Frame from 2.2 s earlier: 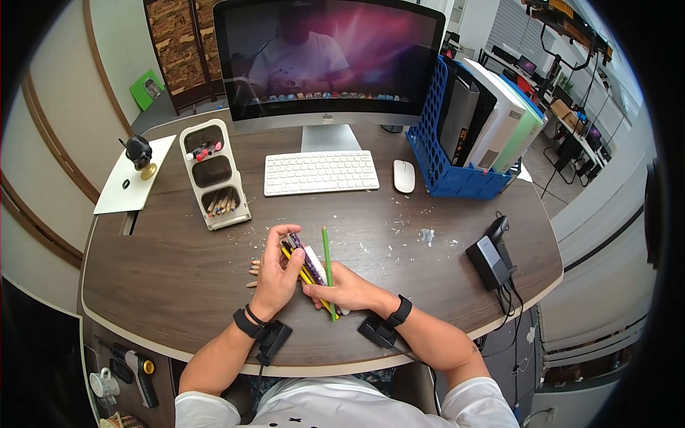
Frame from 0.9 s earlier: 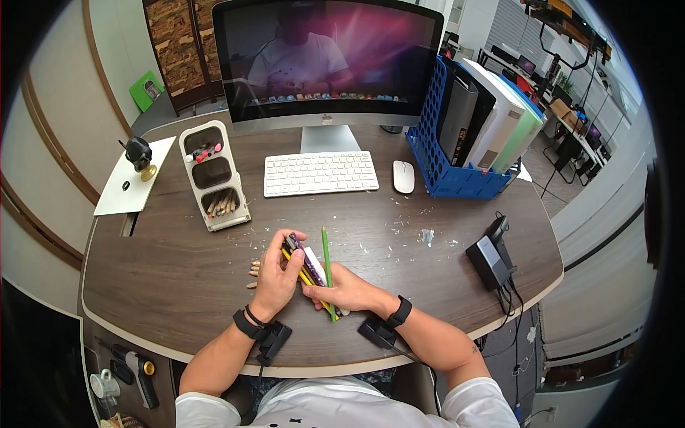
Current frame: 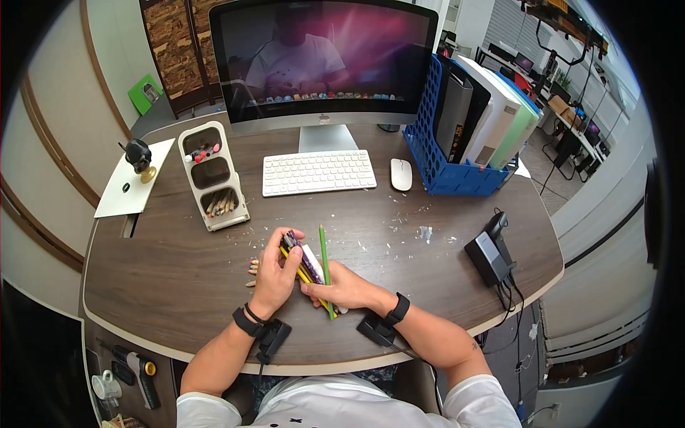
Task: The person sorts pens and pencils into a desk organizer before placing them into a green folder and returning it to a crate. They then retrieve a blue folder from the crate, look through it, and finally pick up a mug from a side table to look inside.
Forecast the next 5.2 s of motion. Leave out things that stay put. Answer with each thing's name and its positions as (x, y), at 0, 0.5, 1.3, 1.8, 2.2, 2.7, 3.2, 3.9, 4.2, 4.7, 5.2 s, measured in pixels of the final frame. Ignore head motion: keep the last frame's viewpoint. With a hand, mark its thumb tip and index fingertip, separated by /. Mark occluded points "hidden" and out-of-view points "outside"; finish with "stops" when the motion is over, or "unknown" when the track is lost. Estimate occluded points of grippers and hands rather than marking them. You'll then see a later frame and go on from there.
bunch of assorted pens and pencils: (311, 271) (311, 270) (311, 271) (311, 271) (311, 271) (310, 271) (311, 270) (310, 271) (309, 271) (319, 266) (355, 228)
left hand: (299, 248)/(301, 237) (301, 246)/(301, 237) (301, 245)/(301, 238) (301, 246)/(301, 237) (301, 246)/(302, 238) (300, 245)/(301, 238) (300, 245)/(300, 238) (299, 247)/(301, 238) (296, 244)/(290, 220) (338, 283)/(330, 241) (325, 280)/(314, 218)

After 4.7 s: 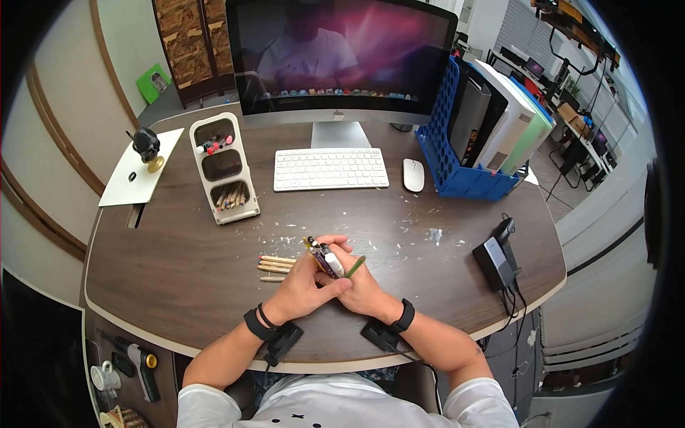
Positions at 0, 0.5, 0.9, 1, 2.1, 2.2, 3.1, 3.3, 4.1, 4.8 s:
bunch of assorted pens and pencils: (332, 265) (370, 228) (372, 225) (368, 225) (344, 240) (343, 238) (336, 244) (335, 245) (340, 258) (332, 257)
small bunch of short wooden pencils: (280, 269) (280, 269) (293, 266) (287, 264) (208, 183) (212, 179) hidden hidden (250, 174) (250, 174)
cream three-compartment desk organizer: (224, 168) (224, 168) (224, 168) (224, 168) (224, 168) (224, 168) (224, 168) (224, 168) (231, 169) (249, 174)
left hand: (351, 283)/(344, 240) (338, 279)/(329, 216) (287, 282)/(286, 261) (283, 276)/(280, 264) (207, 172)/(217, 181) (207, 170)/(223, 177) (232, 183)/(230, 161) (238, 181)/(235, 164) (208, 158)/(211, 159) (344, 252)/(345, 240)
right hand: (318, 272)/(314, 253) (340, 240)/(351, 242) (345, 231)/(357, 235) (342, 234)/(354, 238) (326, 253)/(332, 253) (327, 251)/(333, 251) (323, 259)/(328, 256) (324, 257)/(329, 256) (324, 282)/(326, 282) (316, 283)/(315, 275)

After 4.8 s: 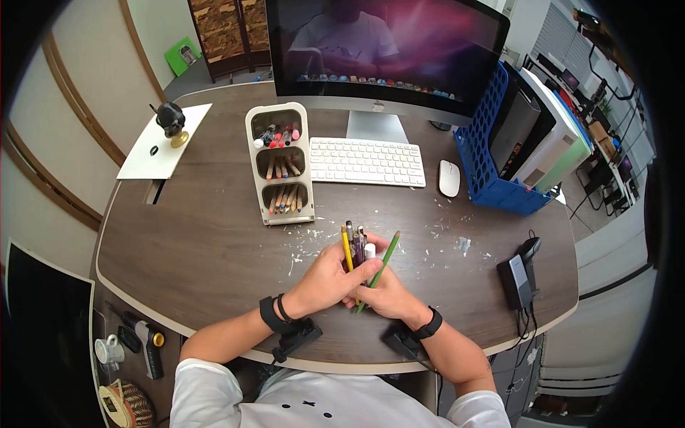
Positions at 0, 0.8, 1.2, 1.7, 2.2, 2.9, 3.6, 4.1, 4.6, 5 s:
bunch of assorted pens and pencils: (362, 261) (369, 249) (367, 250) (361, 253) (357, 255) (357, 255) (358, 253) (357, 256) (342, 266) (343, 264)
large bunch of short wooden pencils: (286, 200) (286, 200) (286, 200) (291, 192) (290, 193) (288, 193) (301, 244) (326, 268) (329, 281) (341, 265)
left hand: (377, 259)/(378, 245) (292, 205)/(287, 189) (281, 204)/(272, 198) (309, 204)/(292, 196) (302, 203)/(295, 196) (294, 196)/(293, 188) (274, 250)/(281, 232) (305, 272)/(311, 254) (321, 287)/(325, 269) (326, 285)/(329, 264)
right hand: (342, 285)/(341, 276) (350, 262)/(353, 266) (348, 264)/(353, 266) (346, 268)/(351, 269) (343, 270)/(349, 272) (342, 270)/(348, 272) (344, 270)/(349, 271) (344, 269)/(349, 271) (336, 285)/(335, 276) (336, 284)/(338, 277)

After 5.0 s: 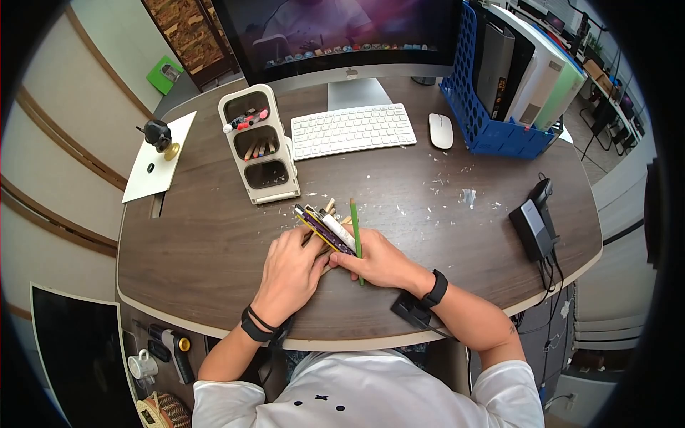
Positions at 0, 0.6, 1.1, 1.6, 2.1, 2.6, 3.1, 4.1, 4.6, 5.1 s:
bunch of assorted pens and pencils: (336, 235) (340, 232) (342, 228) (346, 225) (343, 227) (340, 231) (338, 233) stops
left hand: (323, 260)/(322, 237) (328, 258)/(327, 233) (332, 261)/(328, 232) (328, 247)/(321, 211) (336, 261)/(332, 219) (334, 260)/(330, 231) (332, 257)/(331, 230) (329, 257)/(335, 219) (331, 258)/(336, 211) (331, 258)/(336, 209)

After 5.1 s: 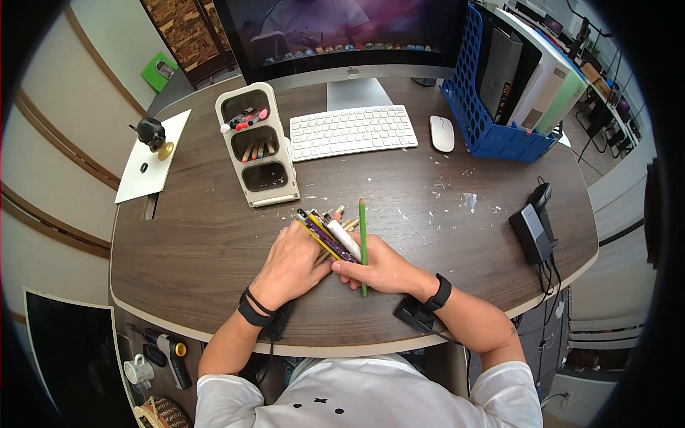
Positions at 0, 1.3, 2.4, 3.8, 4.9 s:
bunch of assorted pens and pencils: (336, 242) (335, 245) (335, 244) (330, 250) (356, 221)
right hand: (332, 264)/(332, 260) (332, 268)/(337, 266) (332, 268)/(336, 265) (332, 274)/(333, 264) (344, 243)/(340, 228)

